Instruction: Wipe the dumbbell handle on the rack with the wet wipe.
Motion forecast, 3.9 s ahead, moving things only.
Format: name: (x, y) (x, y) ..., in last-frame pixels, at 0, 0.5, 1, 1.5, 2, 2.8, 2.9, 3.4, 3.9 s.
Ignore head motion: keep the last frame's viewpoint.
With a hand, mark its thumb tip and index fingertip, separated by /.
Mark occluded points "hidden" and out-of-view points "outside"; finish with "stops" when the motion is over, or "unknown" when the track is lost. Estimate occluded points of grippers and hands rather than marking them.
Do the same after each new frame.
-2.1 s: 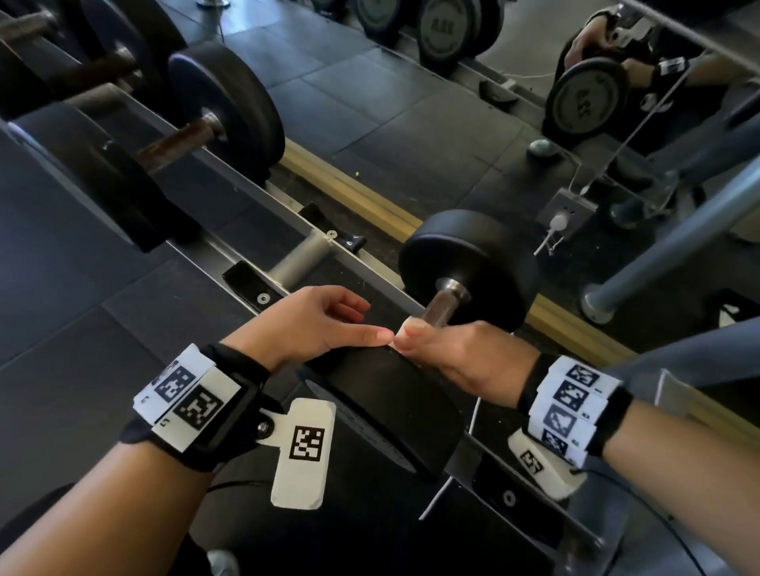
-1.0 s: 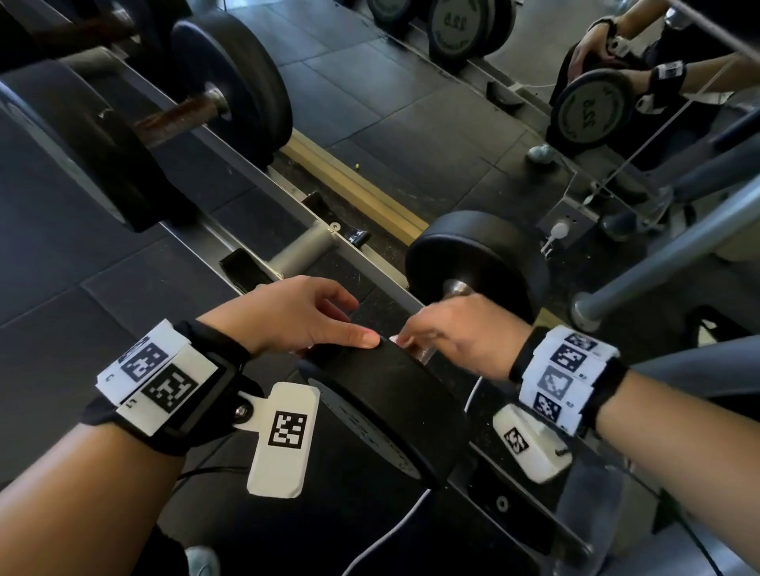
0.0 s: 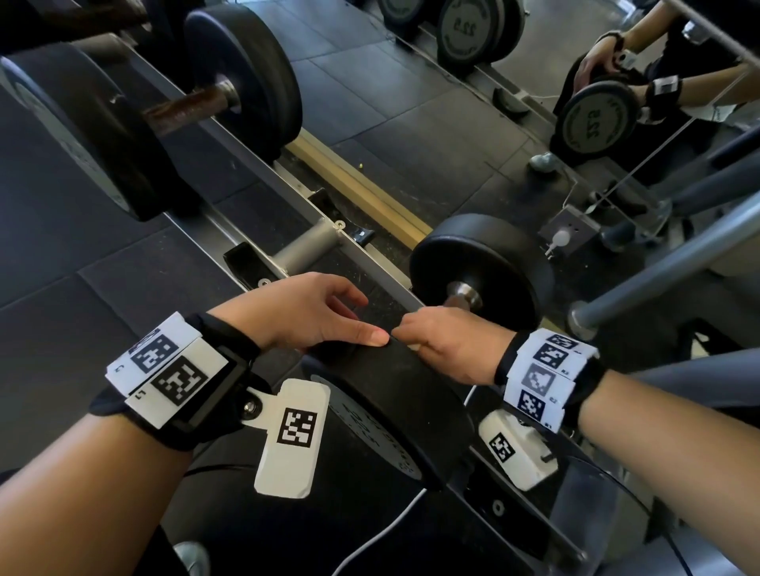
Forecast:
stained white wet wipe: (413, 346) (429, 346) (433, 319) (449, 310) (457, 306) (484, 383) (491, 372) (470, 351) (444, 369)
left hand: (390, 340)/(376, 307) (395, 343)/(375, 303) (391, 341)/(373, 303) (389, 341)/(375, 303) (385, 340)/(374, 304) (407, 350)/(378, 311) (411, 358)/(381, 309) (386, 341)/(377, 310) (385, 340)/(378, 311)
right hand: (409, 346)/(396, 358) (427, 351)/(396, 352) (462, 335)/(422, 311) (471, 341)/(445, 305) (470, 336)/(453, 302) (485, 361)/(473, 350) (498, 354)/(493, 340) (476, 335)/(472, 316) (451, 388)/(437, 368)

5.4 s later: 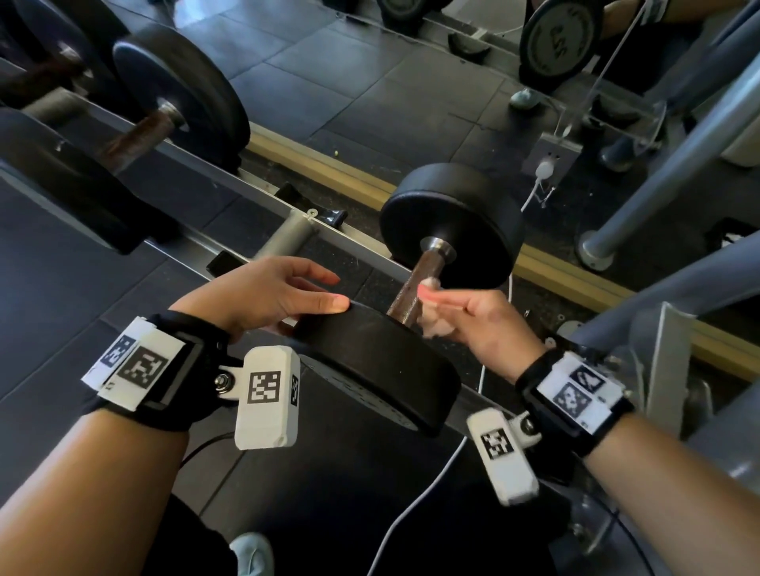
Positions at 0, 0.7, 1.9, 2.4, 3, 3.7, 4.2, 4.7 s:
stained white wet wipe: (432, 310) (414, 269) (398, 272) (401, 292) (244, 151) (85, 73) (118, 125) (92, 145)
left hand: (343, 305)/(341, 284) (347, 303)/(340, 282) (342, 298)/(334, 277) (343, 298)/(333, 273) (150, 144)/(155, 138) (63, 138)/(3, 87) (62, 134)/(13, 83) (58, 133)/(14, 86)
right hand: (431, 308)/(412, 296) (432, 287)/(400, 262) (408, 272)/(386, 278) (406, 285)/(388, 297) (244, 137)/(232, 149) (87, 68)/(94, 80) (128, 133)/(113, 125) (129, 170)/(75, 144)

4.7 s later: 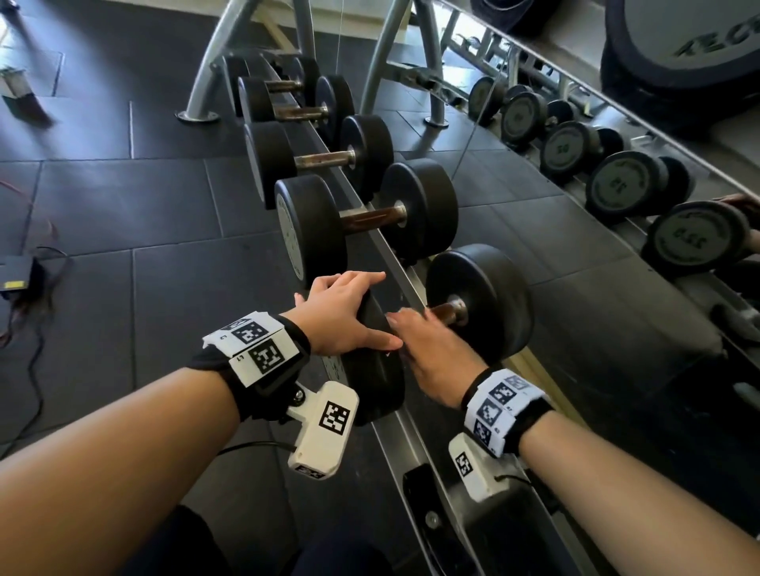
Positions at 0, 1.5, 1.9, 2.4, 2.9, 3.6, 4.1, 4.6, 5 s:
stained white wet wipe: (393, 321) (420, 316) (403, 310) (414, 283) (416, 308) (408, 310) (409, 321) (463, 344) (452, 342)
left hand: (399, 341)/(383, 271) (396, 356)/(380, 267) stops
right hand: (406, 353)/(383, 315) (426, 326)/(411, 309) (414, 308)/(405, 302) (418, 289)/(411, 282) (419, 312)/(412, 323) (410, 309)/(400, 318) (413, 320)/(395, 321) (471, 331)/(460, 338) (464, 346)/(461, 334)

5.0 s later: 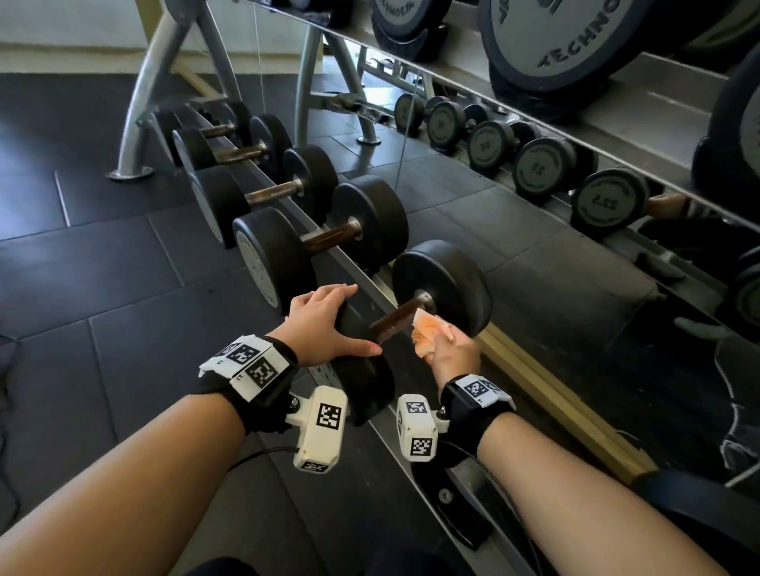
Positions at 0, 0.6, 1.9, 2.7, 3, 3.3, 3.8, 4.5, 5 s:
stained white wet wipe: (426, 331) (421, 330) (410, 337) (396, 355) (408, 334) (397, 349) (397, 349) (427, 336) (404, 281)
left hand: (379, 348)/(354, 283) (378, 350)/(358, 290) (379, 349)/(358, 290) (378, 350)/(358, 291) (377, 350)/(357, 291) (377, 349)/(357, 290) (379, 350)/(357, 289) (379, 351)/(357, 289) (370, 331)/(355, 284)
right hand: (437, 333)/(432, 323) (427, 329)/(428, 312) (413, 320)/(401, 327) (379, 349)/(368, 345) (410, 326)/(405, 311) (387, 337)/(384, 328) (386, 338)/(379, 337) (426, 329)/(411, 318) (404, 274)/(403, 275)

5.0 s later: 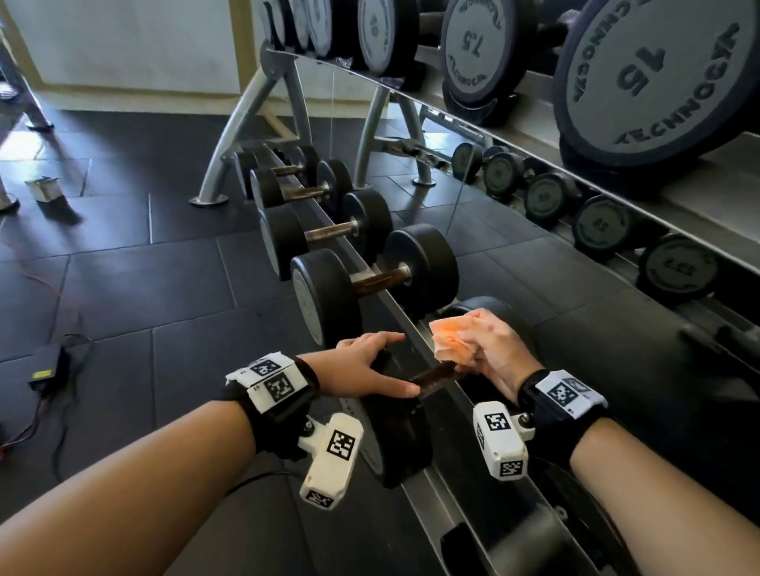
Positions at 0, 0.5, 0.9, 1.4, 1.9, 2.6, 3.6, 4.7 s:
stained white wet wipe: (452, 340) (402, 275) (368, 264) (376, 257) (375, 255) (357, 268) (372, 271) (366, 241)
left hand: (413, 390)/(401, 335) (339, 252)/(347, 243) (358, 270)/(362, 253) (357, 263)/(362, 257) (353, 240)/(359, 247) (347, 230)/(337, 222) (342, 249)/(338, 252) (332, 280)/(321, 251)
right hand: (452, 332)/(452, 333) (404, 276)/(394, 264) (374, 250)/(370, 257) (361, 257)/(370, 255) (368, 269)/(377, 248) (365, 248)/(363, 253) (368, 267)/(371, 269) (367, 235)/(365, 227)

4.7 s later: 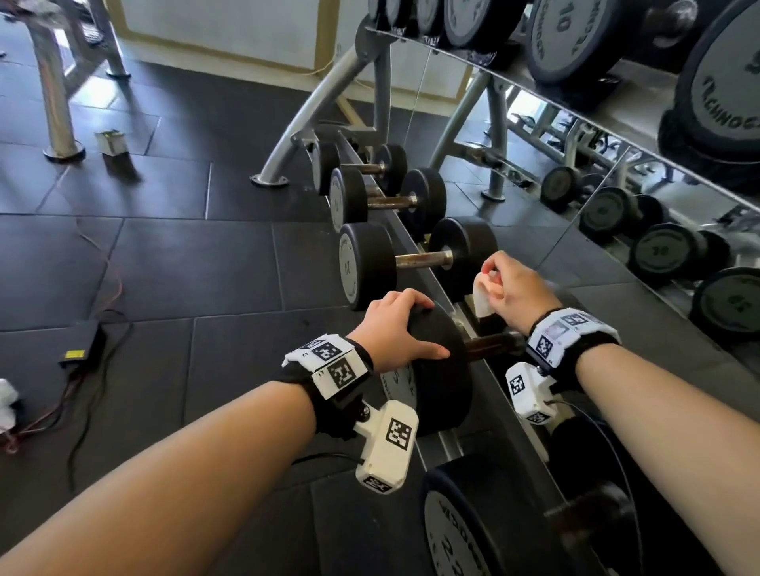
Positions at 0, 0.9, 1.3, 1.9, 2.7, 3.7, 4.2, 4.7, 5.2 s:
stained white wet wipe: (482, 296) (479, 339) (486, 341) (472, 346) (483, 352) (501, 344) (481, 332) (488, 313) (474, 333)
right hand: (486, 289)/(484, 276) (491, 347)/(465, 341) (500, 342)/(471, 330) (485, 368)/(456, 348) (505, 373)/(474, 337) (516, 361)/(487, 339) (489, 332)/(488, 332) (492, 315)/(487, 311) (468, 331)/(473, 337)

